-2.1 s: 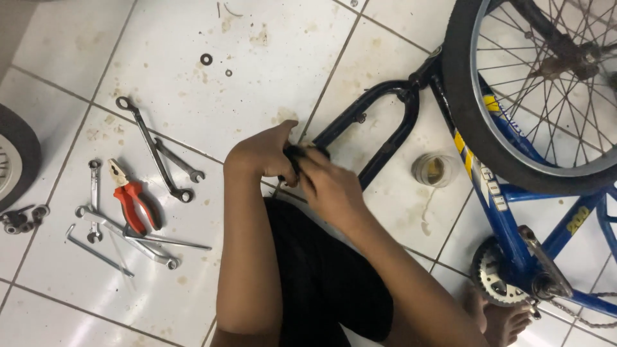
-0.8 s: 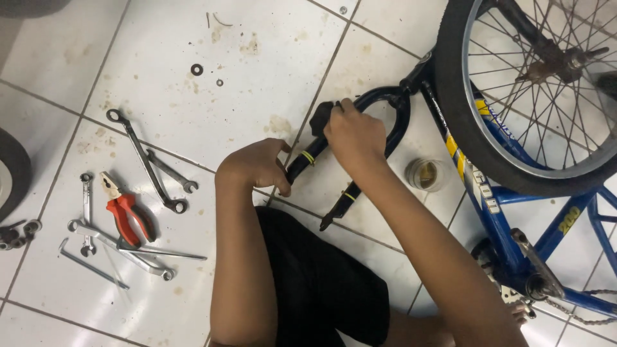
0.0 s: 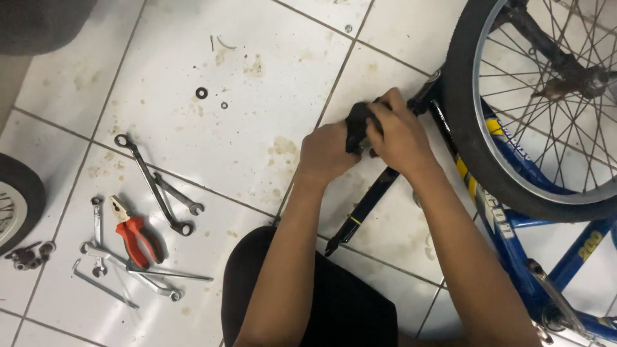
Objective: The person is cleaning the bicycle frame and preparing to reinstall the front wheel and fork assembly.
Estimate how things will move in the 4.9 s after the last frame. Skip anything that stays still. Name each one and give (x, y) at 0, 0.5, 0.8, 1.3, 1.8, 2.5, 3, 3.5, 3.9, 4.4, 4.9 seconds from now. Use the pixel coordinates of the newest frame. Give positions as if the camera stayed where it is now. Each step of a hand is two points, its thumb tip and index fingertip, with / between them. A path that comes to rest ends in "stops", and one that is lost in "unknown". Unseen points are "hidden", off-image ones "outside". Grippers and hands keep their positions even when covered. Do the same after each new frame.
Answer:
black cleaning rag: (359, 123) (383, 106) (362, 127) (364, 128) (366, 126) (392, 112) (397, 113) (387, 108) (360, 128) stops
left hand: (363, 154)/(352, 144) (355, 158)/(341, 149) (354, 161)/(342, 150) (352, 160)/(341, 147) (357, 161)/(341, 150) (353, 163)/(340, 150) (354, 163)/(341, 151) (355, 163)/(343, 149) (361, 164)/(342, 145) (347, 84)/(326, 96) (350, 91)/(338, 105)
right hand: (370, 121)/(370, 109) (391, 113)/(399, 108) (369, 129)/(370, 116) (373, 131)/(373, 116) (377, 128)/(377, 115) (401, 122)/(408, 108) (399, 126)/(407, 123) (399, 117)/(401, 106) (374, 130)/(365, 126) (377, 127)/(361, 124) (375, 133)/(358, 121)

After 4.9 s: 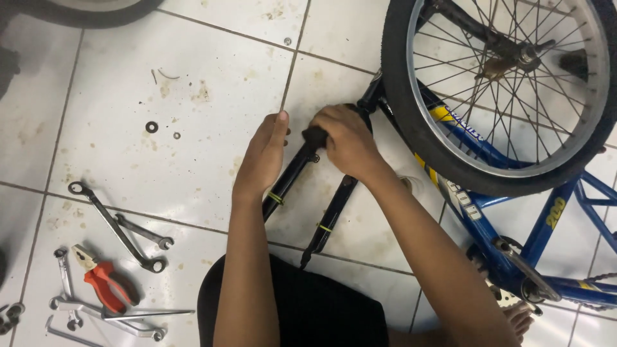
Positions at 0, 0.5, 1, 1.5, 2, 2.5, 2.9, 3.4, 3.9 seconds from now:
black cleaning rag: (315, 136) (330, 126) (345, 124) (348, 148) (349, 155) (352, 164) (349, 204) (333, 215) (323, 229)
black bicycle fork: (334, 156) (331, 157) (334, 157) (332, 157) (332, 157) (334, 158) (336, 160) (334, 164) (330, 172)
left hand: (282, 107)/(283, 119) (329, 146)/(308, 112) (327, 154)/(309, 121) (324, 156)/(308, 123) (324, 155)/(307, 125) (328, 157)/(307, 126) (326, 158)/(307, 129) (320, 161)/(305, 139) (283, 196)/(263, 170)
right hand: (329, 138)/(311, 129) (349, 136)/(334, 114) (360, 141)/(357, 108) (358, 158)/(356, 139) (358, 167)/(359, 145) (368, 173)/(364, 145) (358, 200)/(367, 171) (343, 213)/(352, 185) (329, 226)/(331, 200)

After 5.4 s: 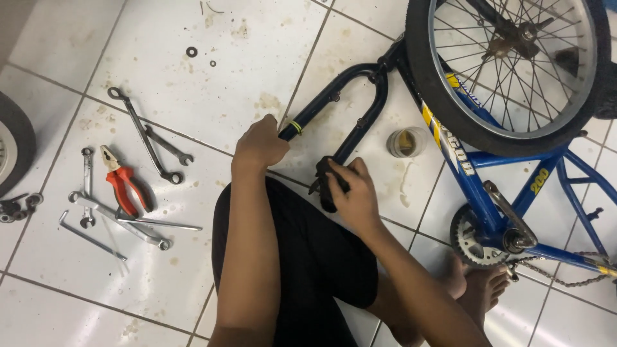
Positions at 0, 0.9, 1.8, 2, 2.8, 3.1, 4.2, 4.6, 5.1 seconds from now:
black cleaning rag: (328, 181) (331, 168) (302, 112) (293, 121) (301, 128) (281, 134) (314, 112) (306, 121) (303, 128)
left hand: (282, 152)/(271, 133) (281, 158)/(269, 146) (281, 159)/(274, 155) stops
right hand: (330, 175)/(327, 163) (329, 163)/(329, 153) (315, 115)/(304, 99) (299, 126)/(290, 109) (309, 118)/(300, 104) (290, 141)/(280, 126) (322, 106)/(317, 92) (314, 119)/(308, 102) (308, 122)/(302, 109)

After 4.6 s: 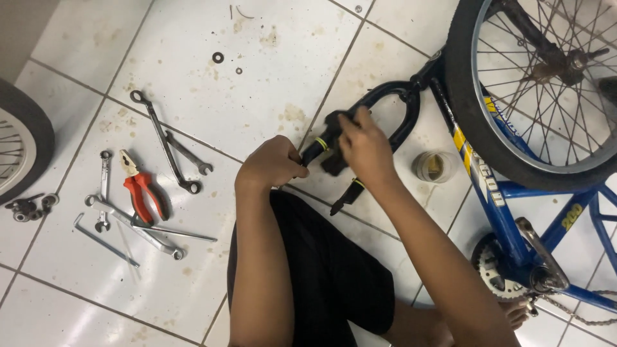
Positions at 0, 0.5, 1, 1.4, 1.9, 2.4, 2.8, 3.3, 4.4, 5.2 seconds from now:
black cleaning rag: (335, 140) (331, 147) (344, 139) (342, 138) (339, 143) (364, 187) (377, 181) (398, 212) outside outside
left hand: (304, 177)/(296, 167) (306, 178)/(295, 169) (306, 179)/(295, 172) (307, 180)/(294, 170) (308, 180)/(293, 169) (302, 176)/(288, 175) (299, 174)/(286, 175) (313, 135)/(300, 142) outside/(573, 340) outside
right hand: (343, 138)/(338, 120) (337, 141)/(331, 127) (354, 127)/(352, 116) (351, 132)/(348, 122) (349, 139)/(343, 130) (370, 192)/(362, 175) (385, 184)/(374, 166) (406, 212)/(393, 197) outside/(555, 326) outside

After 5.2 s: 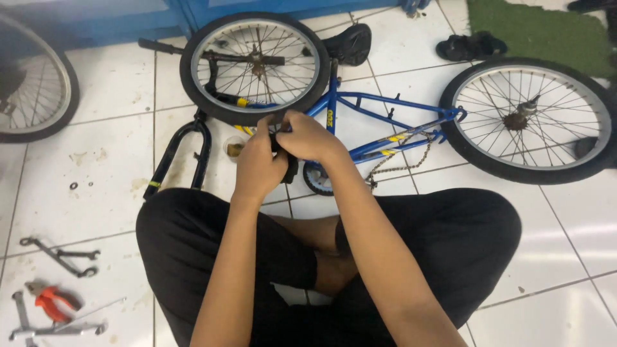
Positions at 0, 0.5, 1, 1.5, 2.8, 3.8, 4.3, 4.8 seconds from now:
black cleaning rag: (283, 156) (362, 125) (364, 140) (351, 144) (404, 125) (440, 108) (427, 105) (377, 91)
blue bicycle frame: (331, 118) (331, 115) (331, 129) (329, 131) (322, 131) (323, 133) (325, 133) (328, 133)
left hand: (283, 149)/(276, 121) (339, 139)/(341, 111) (335, 149)/(334, 139) (334, 147)/(331, 138) (365, 135)/(370, 126) (365, 129)/(369, 122) (361, 126)/(364, 119) (351, 120)/(350, 108)
right hand: (277, 138)/(281, 134) (368, 123)/(357, 113) (366, 153)/(369, 144) (354, 154)/(347, 149) (402, 134)/(405, 128) (443, 113)/(445, 107) (436, 108)/(437, 102) (376, 101)/(373, 97)

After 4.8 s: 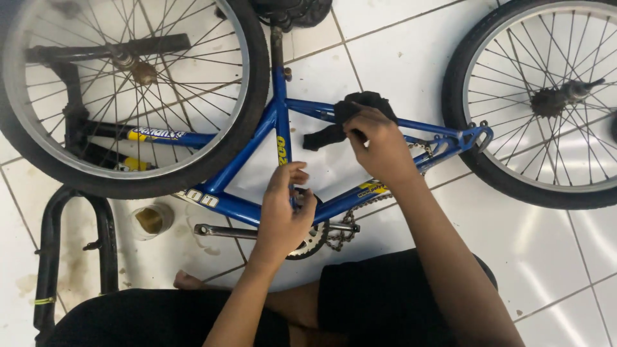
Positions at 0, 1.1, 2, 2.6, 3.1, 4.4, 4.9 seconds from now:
black cleaning rag: (349, 116) (330, 122) (287, 94) (280, 86) (281, 79) (288, 128) (279, 145)
blue bicycle frame: (283, 149) (268, 147) (263, 147) (262, 148) (264, 148) (273, 157) (273, 165)
left hand: (309, 192)/(306, 164) (296, 188)/(283, 155) (292, 189)/(281, 156) (292, 191)/(282, 159) (294, 192)/(282, 160) (261, 200)/(255, 196) (259, 196)/(252, 191)
right hand: (348, 133)/(342, 130) (350, 125)/(344, 123) (285, 113)/(272, 108) (286, 113)/(274, 95) (279, 104)/(268, 87) (295, 158)/(275, 134) (296, 162)/(269, 155)

